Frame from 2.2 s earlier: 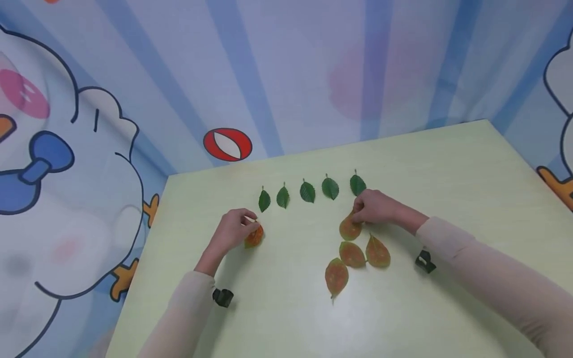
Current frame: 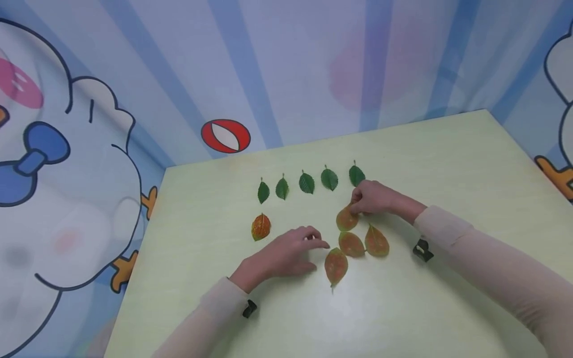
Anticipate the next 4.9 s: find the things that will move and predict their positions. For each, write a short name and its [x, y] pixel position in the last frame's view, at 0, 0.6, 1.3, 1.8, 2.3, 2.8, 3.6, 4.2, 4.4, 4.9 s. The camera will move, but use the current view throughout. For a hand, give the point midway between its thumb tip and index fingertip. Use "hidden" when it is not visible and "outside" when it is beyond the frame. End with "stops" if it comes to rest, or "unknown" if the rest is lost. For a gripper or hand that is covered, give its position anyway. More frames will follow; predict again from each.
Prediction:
orange leaf: [346, 219] [328, 220] [289, 216] [286, 223] [282, 226] [282, 226] [287, 225] [283, 227] stops
left hand: [319, 253] [332, 271] stops
right hand: [348, 209] [327, 206] [299, 210] [284, 213] [280, 215] [281, 213] [285, 210] [284, 211] [283, 210] [279, 224]

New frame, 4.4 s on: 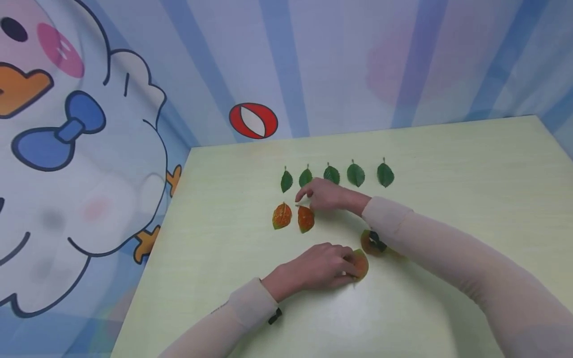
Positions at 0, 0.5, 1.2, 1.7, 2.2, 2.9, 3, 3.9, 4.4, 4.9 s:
orange leaf: [305, 219] [306, 219] [310, 214] [318, 217] stops
orange leaf: [359, 265] [359, 264] [359, 264] [360, 259] [354, 245] [341, 220] [340, 216] stops
orange leaf: [370, 243] [370, 243] [370, 243] [370, 243] [376, 248] [375, 251] [369, 258] [375, 253] [374, 258] [373, 259]
left hand: [350, 270] [350, 270] [350, 270] [352, 260] [344, 242] [334, 212] [334, 207] [332, 192] stops
right hand: [304, 202] [299, 215] [310, 205] [353, 218] [367, 233] [379, 254] [380, 255] [376, 245] [373, 248] [372, 248]

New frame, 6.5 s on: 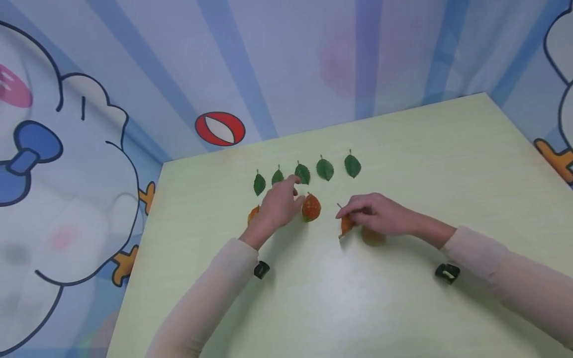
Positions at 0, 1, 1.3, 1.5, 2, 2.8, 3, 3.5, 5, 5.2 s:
orange leaf: [346, 225] [349, 207] [349, 203] [351, 202] [356, 202] [337, 201] [335, 200] [332, 201] [337, 204] [338, 205]
left hand: [302, 189] [317, 215] [325, 222] [339, 232] [372, 237] [365, 238] [364, 238] [364, 239] [362, 243] [362, 243]
right hand: [339, 214] [341, 205] [341, 200] [344, 198] [348, 196] [328, 196] [326, 198] [327, 196] [332, 208] [335, 208]

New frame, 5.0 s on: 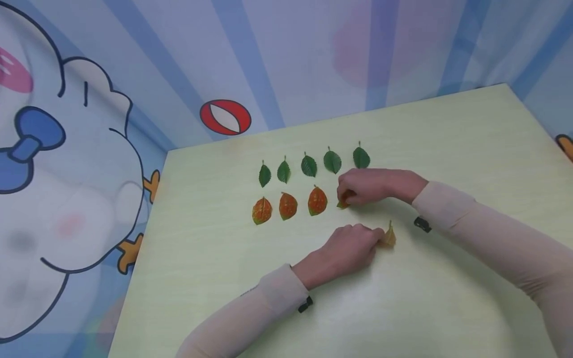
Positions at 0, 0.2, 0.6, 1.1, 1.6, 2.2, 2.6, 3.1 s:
orange leaf: [389, 237] [388, 237] [388, 237] [387, 230] [380, 211] [394, 193] [385, 193] [380, 192]
left hand: [369, 239] [368, 239] [368, 239] [369, 233] [371, 212] [378, 200] [374, 203] [366, 206]
right hand: [339, 202] [341, 202] [345, 200] [348, 191] [382, 187] [404, 185] [407, 185] [411, 188]

